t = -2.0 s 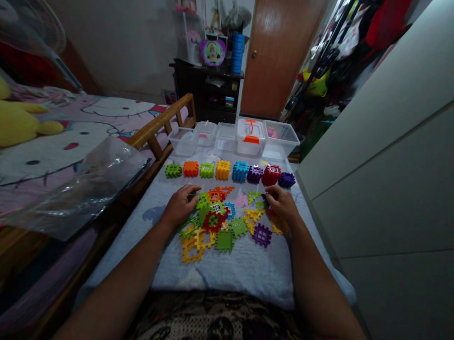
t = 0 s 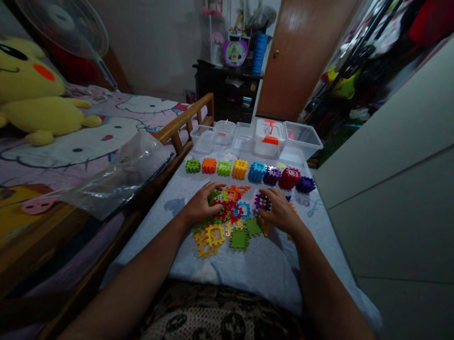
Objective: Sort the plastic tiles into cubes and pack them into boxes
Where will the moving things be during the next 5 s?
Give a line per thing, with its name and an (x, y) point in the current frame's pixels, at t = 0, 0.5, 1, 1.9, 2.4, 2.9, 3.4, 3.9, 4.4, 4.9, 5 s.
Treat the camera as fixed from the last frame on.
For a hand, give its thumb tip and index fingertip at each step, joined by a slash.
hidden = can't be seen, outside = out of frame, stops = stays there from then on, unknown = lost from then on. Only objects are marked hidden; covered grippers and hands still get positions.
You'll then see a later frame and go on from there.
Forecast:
purple square tile: (262, 201) (278, 166) (273, 170) stops
red square frame tile: (226, 213) (226, 213) (226, 213) (226, 213) (226, 213) (236, 214) (257, 205) (251, 204) (246, 201) (237, 206) (236, 205)
left hand: (222, 206)/(227, 187) (219, 193)/(219, 185) (213, 187)/(214, 183) (221, 210)/(222, 204) (224, 210)/(225, 208) (223, 196)/(223, 196) (232, 209)/(229, 202) (226, 208)/(226, 194) (235, 210)/(236, 191) (220, 189)/(220, 185) (220, 189)/(220, 186)
right hand: (261, 208)/(257, 192) (277, 172)/(275, 163) (275, 175)/(271, 166) (250, 203)/(247, 201) (239, 210)/(242, 211) (242, 211)/(242, 212) (251, 207)/(251, 203) (248, 210)/(249, 196) (247, 210)/(242, 193) (237, 213)/(235, 196) (236, 213)/(235, 197)

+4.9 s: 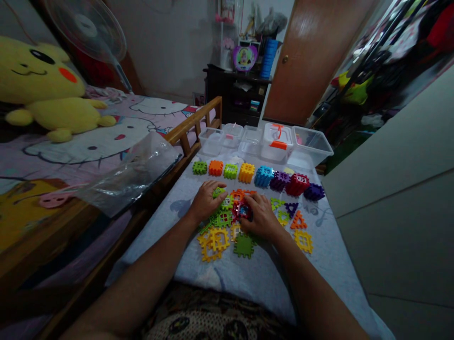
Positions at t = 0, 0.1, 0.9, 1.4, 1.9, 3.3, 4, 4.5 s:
red square frame tile: (243, 211) (243, 210) (254, 206) (252, 206) (311, 177) (303, 178) stops
right hand: (242, 218)/(241, 200) (241, 218)/(241, 202) (251, 214)/(251, 202) (249, 213)/(250, 202) (306, 184)/(306, 173) (311, 176)/(314, 164) (289, 211)/(281, 205) (282, 209)/(277, 207)

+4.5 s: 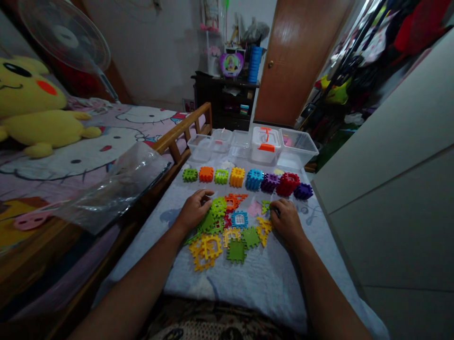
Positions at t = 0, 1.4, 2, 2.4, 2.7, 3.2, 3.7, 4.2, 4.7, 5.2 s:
orange square tile: (231, 201) (231, 201) (233, 204) (241, 210) (249, 206) (243, 212) (206, 169) stops
left hand: (212, 200)/(214, 194) (217, 208)/(220, 202) (221, 213)/(221, 201) (222, 217)/(224, 204) (227, 213)/(233, 198) (240, 219)/(249, 202) (204, 175)/(207, 165) (205, 177)/(209, 168) (220, 220)/(223, 200) (217, 214)/(221, 203)
right hand: (274, 211)/(269, 209) (273, 217)/(267, 215) (233, 214)/(230, 204) (247, 213)/(244, 216) (257, 201)/(253, 197) (249, 205)/(248, 198) (251, 206)/(249, 198) (253, 206)/(250, 199) (241, 220)/(236, 219) (238, 216)/(231, 212)

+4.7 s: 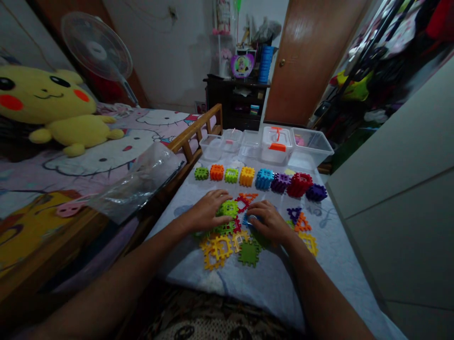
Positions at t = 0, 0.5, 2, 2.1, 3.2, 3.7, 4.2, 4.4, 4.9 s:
lime green window tile: (231, 208) (231, 204) (251, 210) (252, 210) (253, 211) (254, 212) (257, 214) (256, 214) (232, 170)
red square frame tile: (241, 205) (241, 205) (251, 216) stops
blue tile with white window: (249, 220) hidden (262, 232) stops
left hand: (230, 217)/(233, 198) (226, 211)/(231, 201) (230, 213)/(228, 200) (231, 212)/(229, 198) (251, 222)/(257, 209) (251, 222)/(257, 209) (252, 224)/(257, 210) (253, 224)/(256, 209) (228, 177)/(230, 166)
right hand: (250, 219)/(246, 218) (248, 214)/(241, 210) (257, 204)/(250, 203) (258, 204)/(251, 201) (272, 211)/(265, 211) stops

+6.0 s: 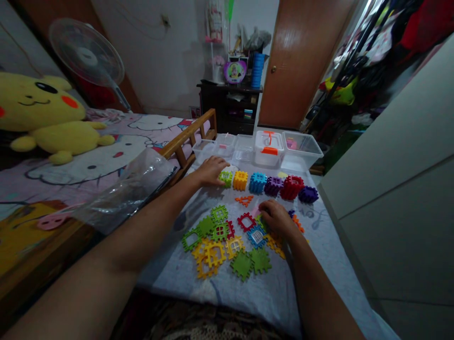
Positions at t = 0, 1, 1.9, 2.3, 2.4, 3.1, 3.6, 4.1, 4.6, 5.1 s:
green square frame tile: (192, 240) hidden (196, 214) (201, 214) (201, 212) (198, 206) (204, 206) (206, 208) stops
solid green square tile: (206, 227) (206, 209) (208, 210) stops
left hand: (223, 185)/(229, 168) (205, 217)/(213, 196) (204, 215)/(204, 210) (206, 209)/(205, 208) (205, 210)/(204, 205) (203, 206)/(204, 203) (211, 208)/(209, 199) (210, 218)/(208, 204) (212, 215)/(208, 205) (212, 214)/(208, 206)

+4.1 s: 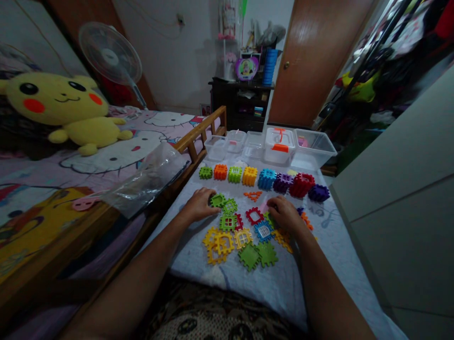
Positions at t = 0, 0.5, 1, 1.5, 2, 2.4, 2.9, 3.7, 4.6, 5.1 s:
green square frame tile: (216, 200) (218, 200) (220, 199) (209, 183) (206, 168) stops
solid green square tile: (218, 202) (219, 201) (221, 201) (211, 186) (207, 171) (207, 171) hidden hidden hidden hidden
lime green lattice tile: (229, 207) (229, 207) (229, 207) (229, 207) (229, 207) (229, 207) (229, 207) (230, 208) (229, 207) (220, 202)
left hand: (220, 210)/(218, 197) (221, 207)/(218, 198) (221, 207)/(218, 199) (211, 191)/(211, 181) (205, 176)/(208, 167) (204, 176)/(208, 167) (211, 181)/(217, 169) (225, 209)/(227, 204) (223, 207)/(228, 204) (214, 204)/(218, 203)
right hand: (271, 208)/(267, 207) (271, 208)/(267, 208) (271, 208)/(267, 208) (271, 208)/(267, 207) (271, 208)/(267, 208) (272, 208)/(267, 207) (272, 208)/(267, 208) (271, 208)/(267, 208) (283, 212)/(276, 213) (293, 210)/(288, 206)

